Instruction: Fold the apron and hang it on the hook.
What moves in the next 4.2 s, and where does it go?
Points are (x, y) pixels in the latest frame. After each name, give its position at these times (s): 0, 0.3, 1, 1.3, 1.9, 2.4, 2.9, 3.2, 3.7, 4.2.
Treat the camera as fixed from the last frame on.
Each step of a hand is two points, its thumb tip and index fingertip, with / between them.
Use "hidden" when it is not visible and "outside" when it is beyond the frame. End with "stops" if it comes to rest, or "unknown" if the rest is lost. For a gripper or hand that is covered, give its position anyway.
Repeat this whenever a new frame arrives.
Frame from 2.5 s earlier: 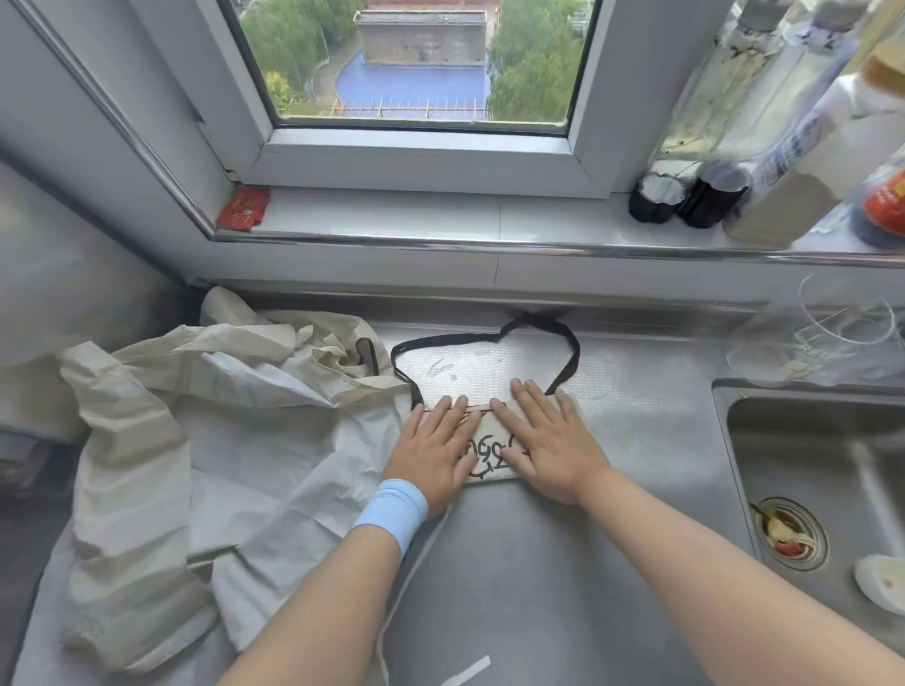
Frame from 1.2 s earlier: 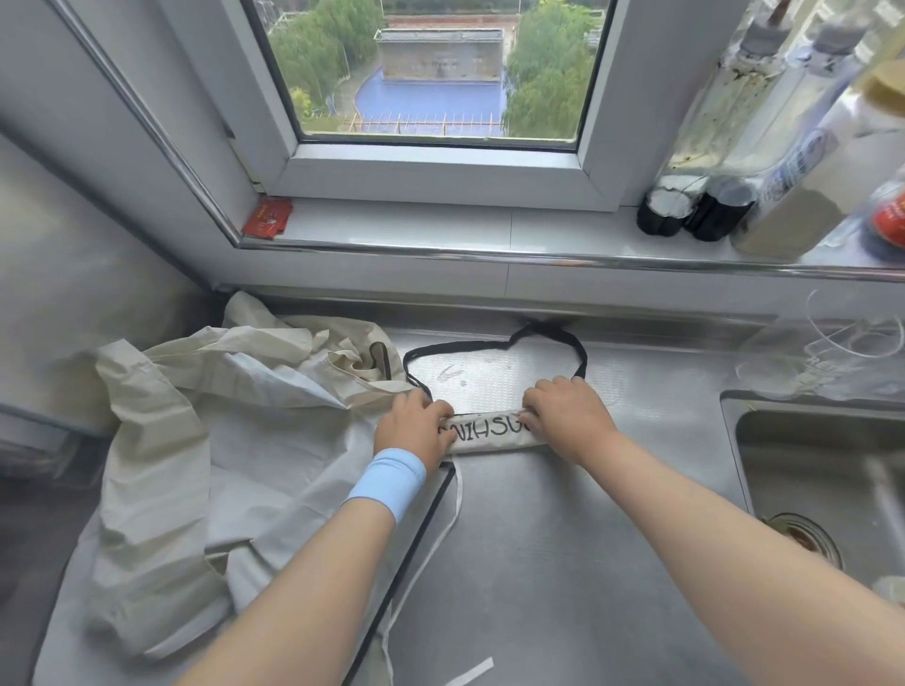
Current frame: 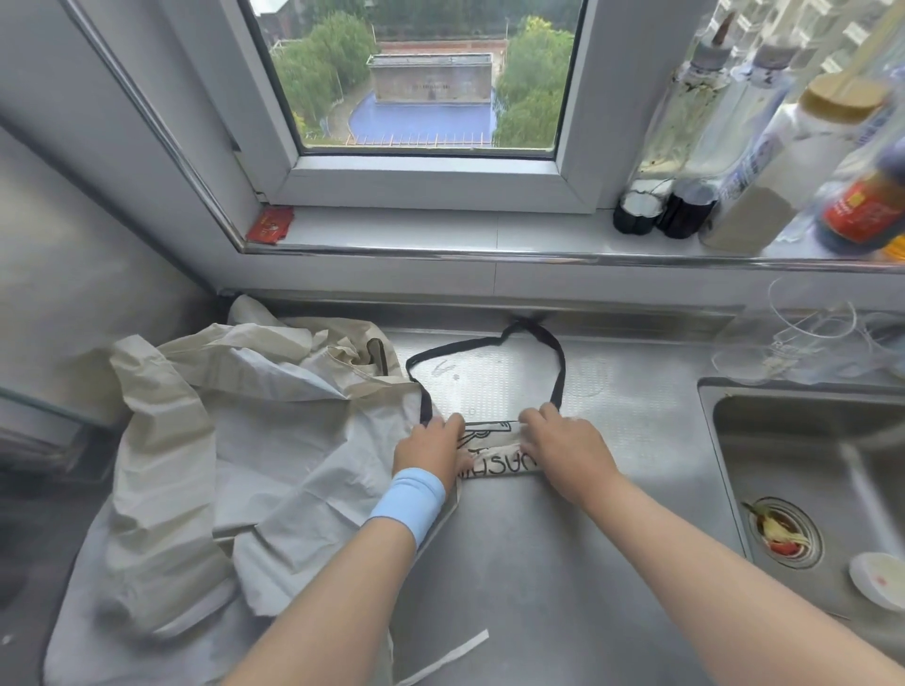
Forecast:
cream apron with black lettering and black neck strap: (495, 448) (498, 450) (491, 434) (490, 432) (495, 431) (477, 404) (405, 421) (369, 435) (285, 565) (243, 545)
left hand: (471, 456)/(455, 432) (475, 468)/(491, 460) (463, 436)/(454, 439) (452, 432)/(462, 415) (479, 462)/(490, 412) (438, 408)/(459, 401) (408, 472)/(419, 439) (369, 520)/(401, 470) (301, 667)/(328, 600) outside/(357, 539)
right hand: (529, 448)/(534, 431) (528, 449)/(503, 406) (516, 428)/(525, 430) (524, 423)/(503, 390) (511, 446)/(517, 423) (494, 397)/(493, 385) (466, 381)/(434, 349) (423, 406)/(399, 352) (343, 467)/(324, 446) (247, 484)/(259, 476)

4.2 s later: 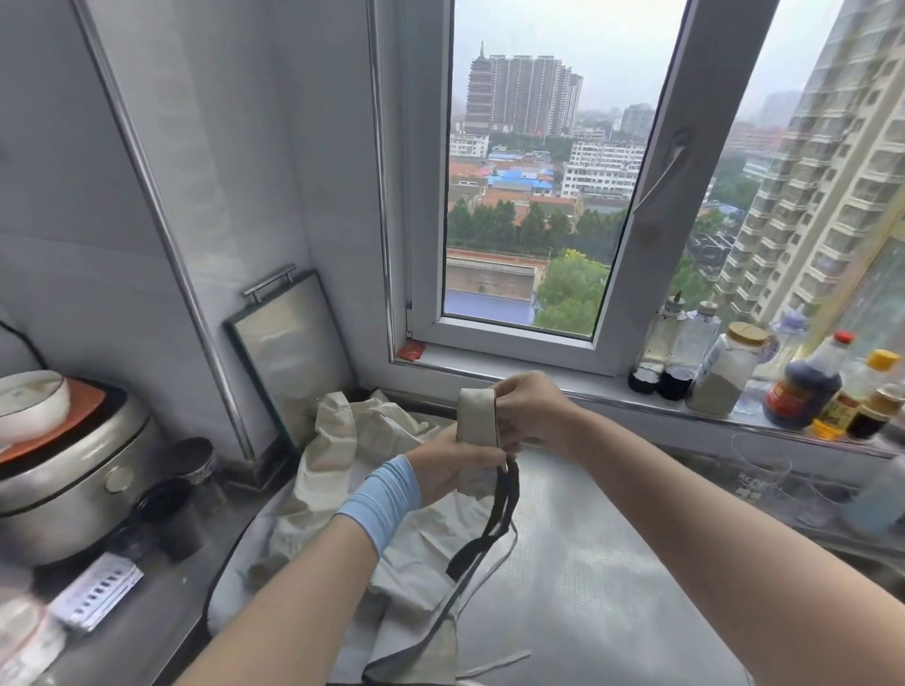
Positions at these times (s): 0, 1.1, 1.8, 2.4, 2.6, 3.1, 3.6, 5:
cream apron with black lettering and black neck strap: (478, 436) (425, 350) (465, 363) (427, 423) (459, 444) (512, 526) (503, 558) (500, 563)
left hand: (512, 466)/(515, 448) (450, 338)/(445, 355) (468, 392)/(467, 385) (459, 448)/(439, 440) (467, 464)/(454, 458) (503, 534)/(499, 531) (491, 567)/(510, 558) (492, 560)/(490, 563)
right hand: (481, 416)/(480, 418) (471, 368)/(466, 363) (477, 363)/(472, 371) (482, 408)/(483, 419) (502, 474)/(506, 479) (519, 509)/(523, 520) (520, 556)/(514, 551) (497, 552)/(502, 558)

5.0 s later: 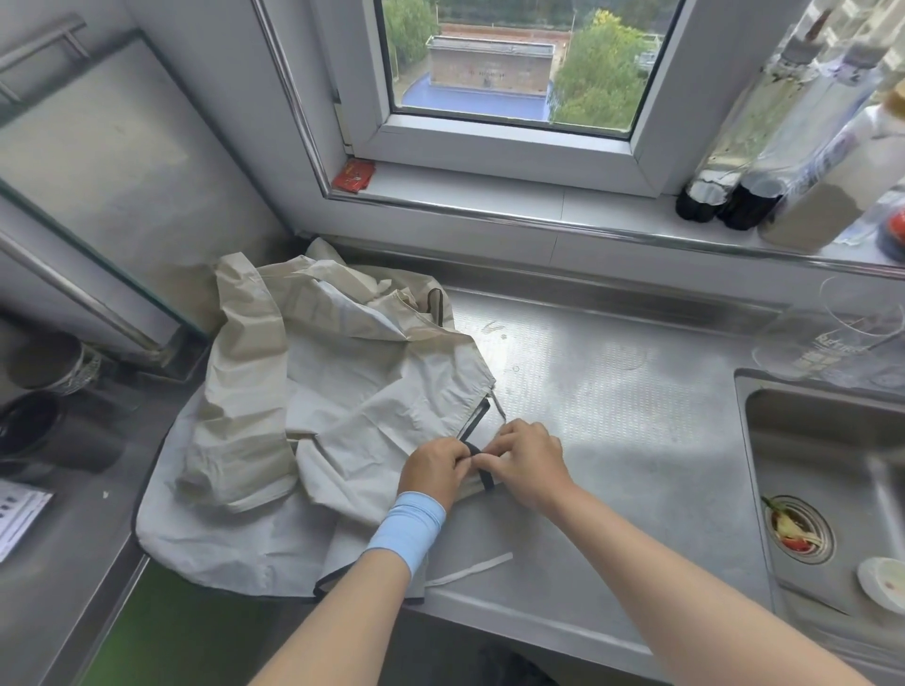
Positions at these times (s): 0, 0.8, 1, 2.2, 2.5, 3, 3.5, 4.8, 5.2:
cream apron with black lettering and black neck strap: (478, 465) (467, 471) (473, 470) (388, 444) (321, 327) outside outside hidden hidden
left hand: (469, 459)/(466, 463) (463, 466)/(451, 446) (463, 447)/(458, 443) (380, 401)/(394, 392) (304, 260)/(319, 269) outside outside unknown
right hand: (473, 456)/(480, 460) (485, 452)/(489, 457) (481, 447)/(484, 446) (368, 348)/(368, 358) (302, 214)/(296, 223) outside outside unknown

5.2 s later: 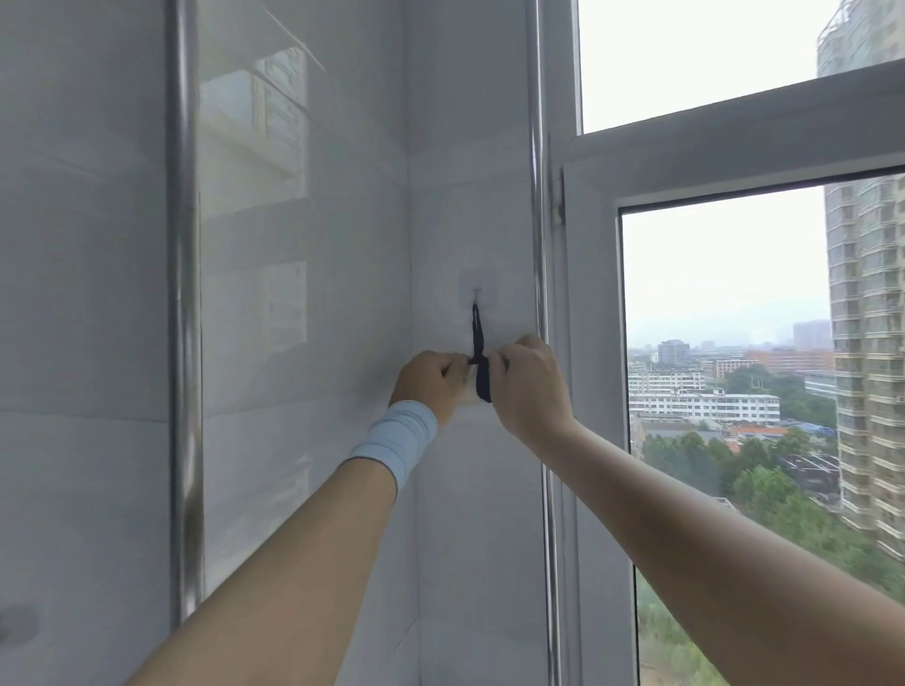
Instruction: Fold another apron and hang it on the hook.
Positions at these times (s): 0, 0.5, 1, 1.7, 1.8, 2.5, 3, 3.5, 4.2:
cream apron with black lettering and black neck strap: (481, 379) (488, 394) (492, 416) hidden hidden hidden hidden hidden hidden
left hand: (456, 363)/(458, 388) (471, 385)/(465, 363) outside/(574, 677) outside outside outside outside unknown
right hand: (504, 356)/(498, 383) (511, 385)/(502, 362) outside/(572, 678) outside outside outside outside unknown

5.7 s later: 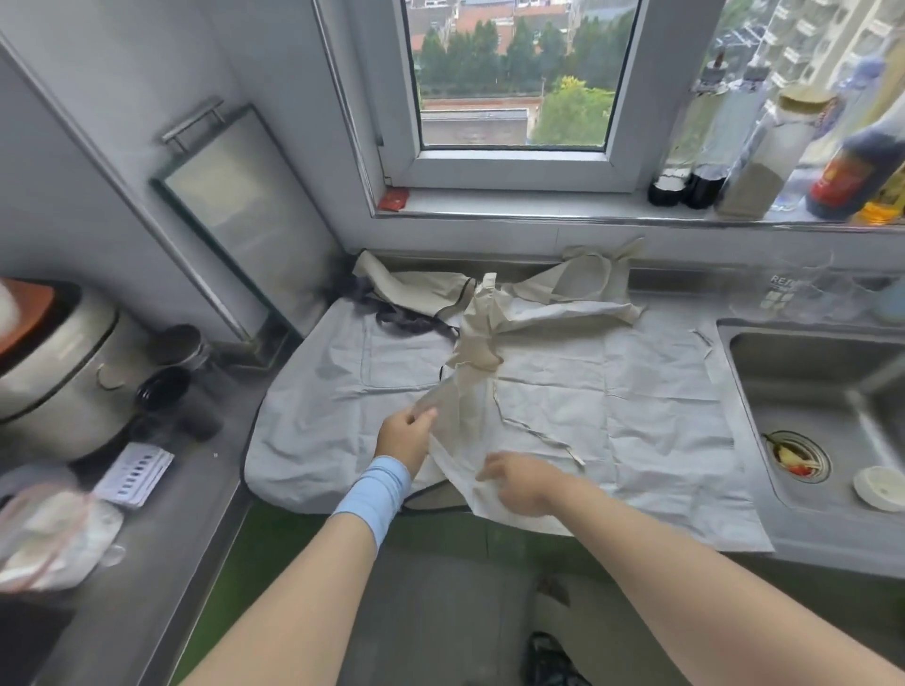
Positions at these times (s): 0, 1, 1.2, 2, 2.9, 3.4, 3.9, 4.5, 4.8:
beige apron with beige straps: (580, 403) (599, 406) (589, 390) (590, 349) (566, 363) (569, 359) (562, 360) stops
left hand: (437, 412)/(443, 421) (534, 322)/(541, 324) (526, 283)/(526, 282) (515, 260)/(511, 268) (499, 336)/(491, 337) (502, 338)/(500, 328) (484, 353)/(486, 347) (483, 346)/(488, 343) (466, 327)/(463, 312)
right hand: (507, 487)/(476, 477) (630, 329)/(622, 324) (626, 293)/(622, 288) (580, 229)/(587, 225) (511, 294)/(487, 291) (502, 297)/(486, 307) (501, 270)/(494, 274) (499, 277)/(497, 280) (541, 286)/(538, 275)

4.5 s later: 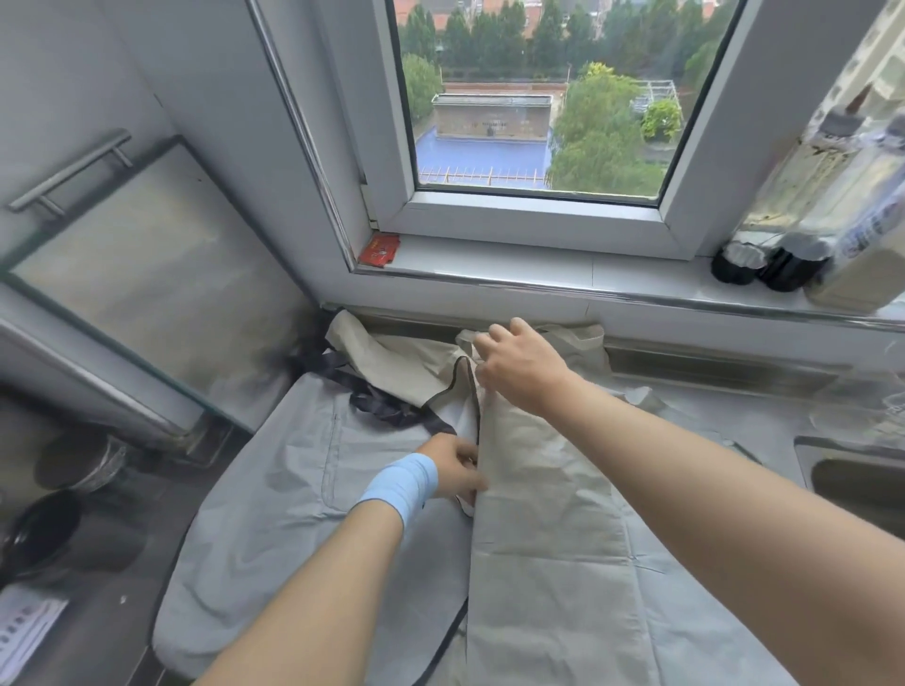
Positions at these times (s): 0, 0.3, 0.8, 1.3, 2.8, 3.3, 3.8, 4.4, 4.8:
beige apron with beige straps: (587, 523) (577, 513) (593, 524) (593, 526) (603, 553) (600, 580) (573, 568) (547, 554) (552, 550)
left hand: (477, 487)/(485, 483) (458, 445)/(456, 420) (522, 474)/(526, 419) (541, 476)/(534, 414) (636, 677)/(631, 608) (657, 583)/(648, 585) (578, 633)/(582, 605) (484, 604)/(467, 588) (577, 497)/(573, 493)
right hand: (506, 380)/(502, 386) (562, 392)/(558, 375) (584, 443)/(589, 434) (555, 471)/(559, 423) (734, 682)/(794, 651) (681, 629)/(675, 608) (604, 589)/(623, 601) (605, 544)/(593, 519) (615, 507)/(624, 510)

